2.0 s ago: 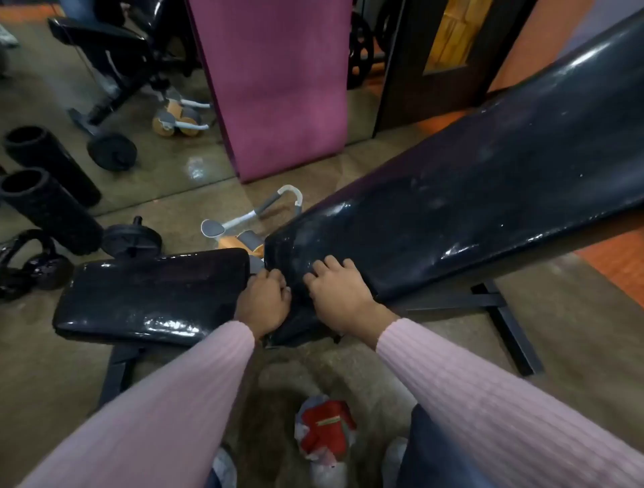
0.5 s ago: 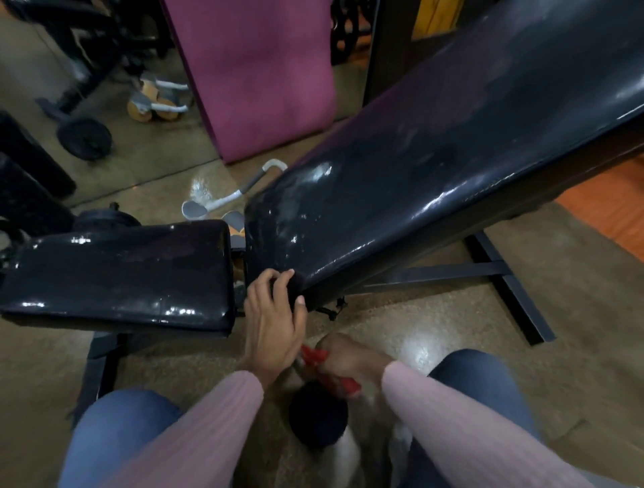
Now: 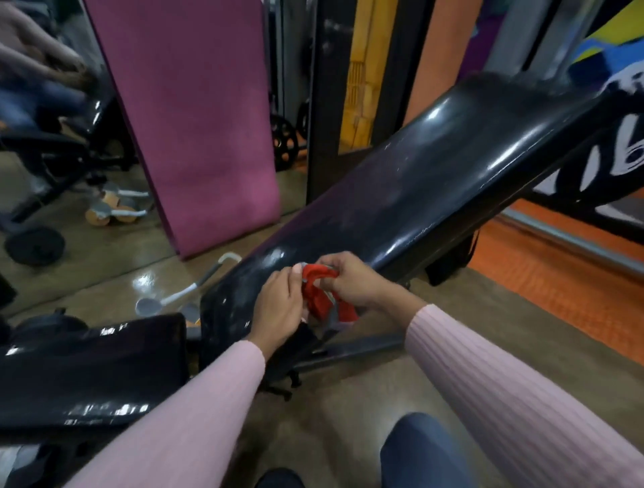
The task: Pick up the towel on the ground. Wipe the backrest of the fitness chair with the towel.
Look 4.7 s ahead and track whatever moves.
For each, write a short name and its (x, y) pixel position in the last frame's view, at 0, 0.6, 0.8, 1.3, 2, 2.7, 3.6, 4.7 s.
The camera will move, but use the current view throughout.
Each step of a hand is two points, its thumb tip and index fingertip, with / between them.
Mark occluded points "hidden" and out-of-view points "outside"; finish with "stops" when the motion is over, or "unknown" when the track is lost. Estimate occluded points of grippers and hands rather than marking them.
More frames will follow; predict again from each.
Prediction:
navy, red and white towel: (324, 300) (461, 100) (501, 80) (506, 121) (521, 110) (520, 93) (496, 109) (468, 91)
left hand: (297, 267)/(306, 281) (441, 185)/(440, 173) (465, 161)/(462, 148) (469, 169)/(472, 166) (469, 141)/(475, 140) (464, 147)/(461, 148) (473, 135)/(462, 151) (447, 145)/(425, 130)
right hand: (316, 285)/(312, 284) (461, 115)/(458, 100) (489, 131)/(475, 116) (480, 146)/(478, 122) (516, 126)/(494, 109) (503, 103)/(497, 84) (484, 119)/(471, 102) (451, 100)/(449, 86)

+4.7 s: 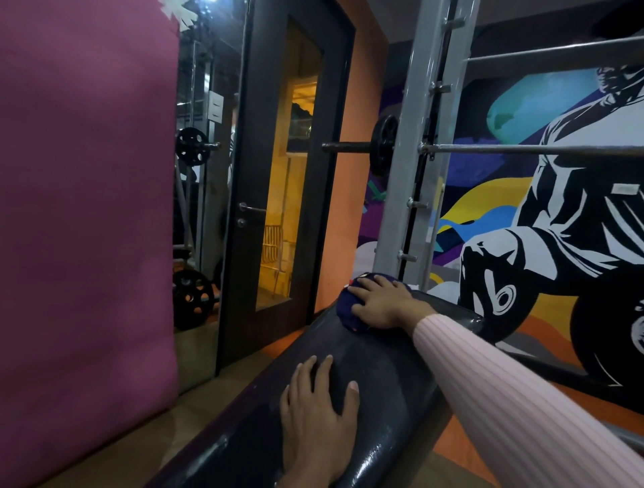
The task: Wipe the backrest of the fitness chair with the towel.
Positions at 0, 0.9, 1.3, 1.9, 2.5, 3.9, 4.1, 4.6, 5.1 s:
navy, red and white towel: (366, 301) (370, 331) (339, 355) (324, 361) (347, 346) (363, 401) (348, 404) (350, 423) (353, 405)
left hand: (353, 376)/(328, 346) (340, 384)/(321, 354) (316, 403)/(317, 386) (302, 421)/(307, 391) (290, 449)/(303, 413) outside/(284, 449) outside/(284, 452) outside outside
right hand: (352, 304)/(348, 285) (361, 334)/(345, 314) (330, 367)/(311, 345) (315, 376)/(299, 354) (337, 357)/(322, 334) (348, 418)/(333, 379) (326, 423)/(317, 381) (328, 439)/(318, 392) (329, 424)/(323, 379)

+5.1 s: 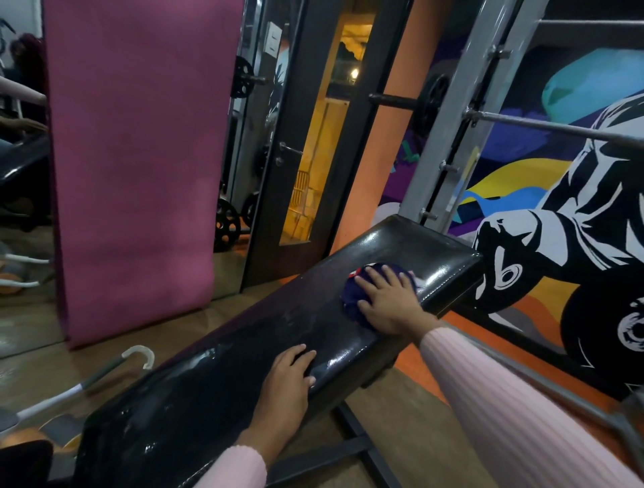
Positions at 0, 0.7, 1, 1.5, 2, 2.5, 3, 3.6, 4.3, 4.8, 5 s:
navy, red and white towel: (375, 293) (335, 336) (339, 313) (323, 311) (306, 324) (309, 311) (300, 305) (299, 311) (306, 307) (301, 304) (272, 324)
left hand: (312, 370)/(313, 339) (312, 373)/(314, 343) (302, 378)/(282, 348) (298, 380)/(203, 391) (297, 383)/(210, 384) (294, 386)/(209, 386) (250, 399)/(211, 381) stops
right hand: (358, 299)/(355, 275) (325, 351)/(312, 323) (321, 319)/(318, 298) (307, 317)/(303, 296) (290, 331)/(285, 310) (297, 316)/(289, 296) (285, 314)/(278, 293) (291, 320)/(277, 303) (299, 306)/(284, 296) (291, 309)/(280, 294) (261, 332)/(249, 315)

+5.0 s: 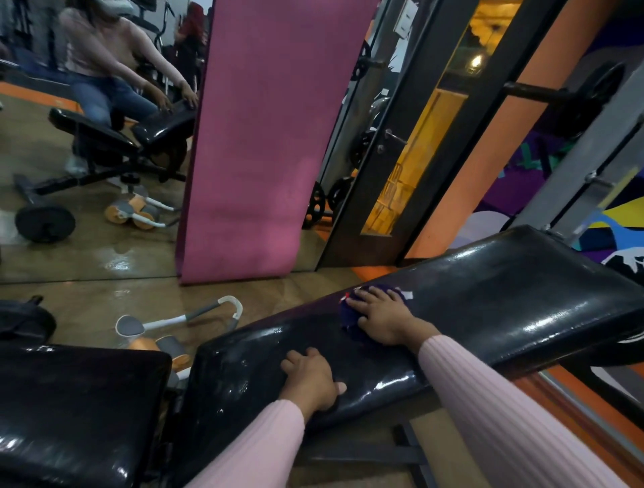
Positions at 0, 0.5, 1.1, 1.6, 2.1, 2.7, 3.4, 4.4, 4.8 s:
navy, red and white towel: (370, 312) (364, 312) (359, 331) (352, 328) (364, 326) (371, 329) (366, 322) (356, 353) (335, 386)
left hand: (342, 381)/(305, 348) (342, 380)/(304, 348) (339, 382)/(306, 348) (341, 384)/(306, 349) (377, 325)/(371, 310) (387, 332)/(377, 307) (382, 320)/(370, 299) (379, 353)/(365, 324) (367, 388)/(344, 353)
right hand: (359, 317)/(348, 297) (349, 314)/(341, 295) (349, 333)/(335, 314) (342, 333)/(327, 312) (416, 307)/(414, 304) (422, 318)/(422, 312) (425, 320)/(416, 311) (422, 321)/(409, 303) (422, 321)/(409, 304)

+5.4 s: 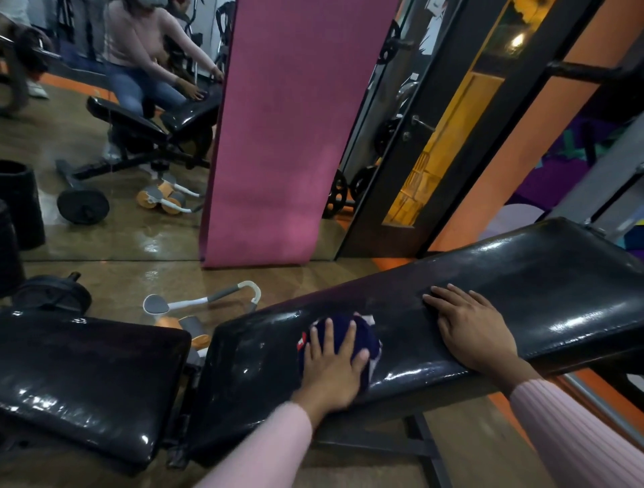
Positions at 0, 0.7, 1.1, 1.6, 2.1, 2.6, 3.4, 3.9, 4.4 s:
navy, red and white towel: (340, 346) (292, 310) (334, 294) (317, 306) (283, 319) (283, 326) (242, 328) (248, 325) (277, 331)
left hand: (365, 347)/(350, 318) (313, 307)/(297, 295) (352, 288)/(340, 278) (333, 302)/(323, 288) (297, 316)/(289, 300) (301, 325)/(292, 307) (262, 318)/(253, 310) (268, 317)/(258, 308) (294, 327)/(282, 313)
right hand: (439, 312)/(426, 297) (440, 315)/(427, 302) (438, 316)/(426, 302) (435, 319)/(427, 307) (369, 324)/(365, 310) (367, 329)/(359, 312) (364, 329)/(351, 316) (361, 328)/(347, 315) (360, 334)/(346, 321)

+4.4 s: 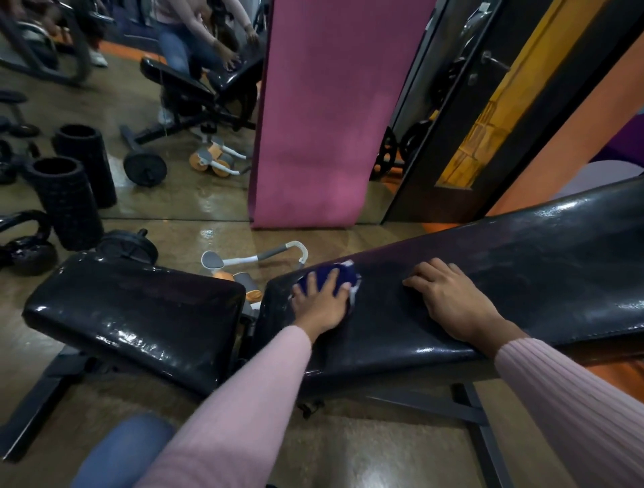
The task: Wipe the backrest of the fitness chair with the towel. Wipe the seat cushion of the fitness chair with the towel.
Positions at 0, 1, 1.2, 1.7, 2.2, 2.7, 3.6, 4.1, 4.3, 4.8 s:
navy, red and white towel: (328, 287) (331, 312) (290, 337) (279, 328) (308, 324) (330, 329) (310, 346) (288, 336) (293, 338) (269, 351)
left hand: (346, 283)/(333, 270) (353, 311)/(338, 290) (306, 334)/(290, 314) (297, 323)/(281, 309) (328, 322)/(311, 304) (354, 328)/(338, 303) (336, 344)/(322, 317) (303, 334)/(294, 316) (307, 333)/(297, 319) (254, 348)/(266, 344)
right hand: (419, 294)/(403, 279) (404, 300)/(403, 292) (401, 300)/(400, 290) (399, 297)/(400, 291) (397, 297)/(399, 294) (400, 295)/(403, 292) (394, 299)/(397, 293) (391, 307)/(389, 298) (326, 322)/(311, 306) (255, 367)/(256, 317)

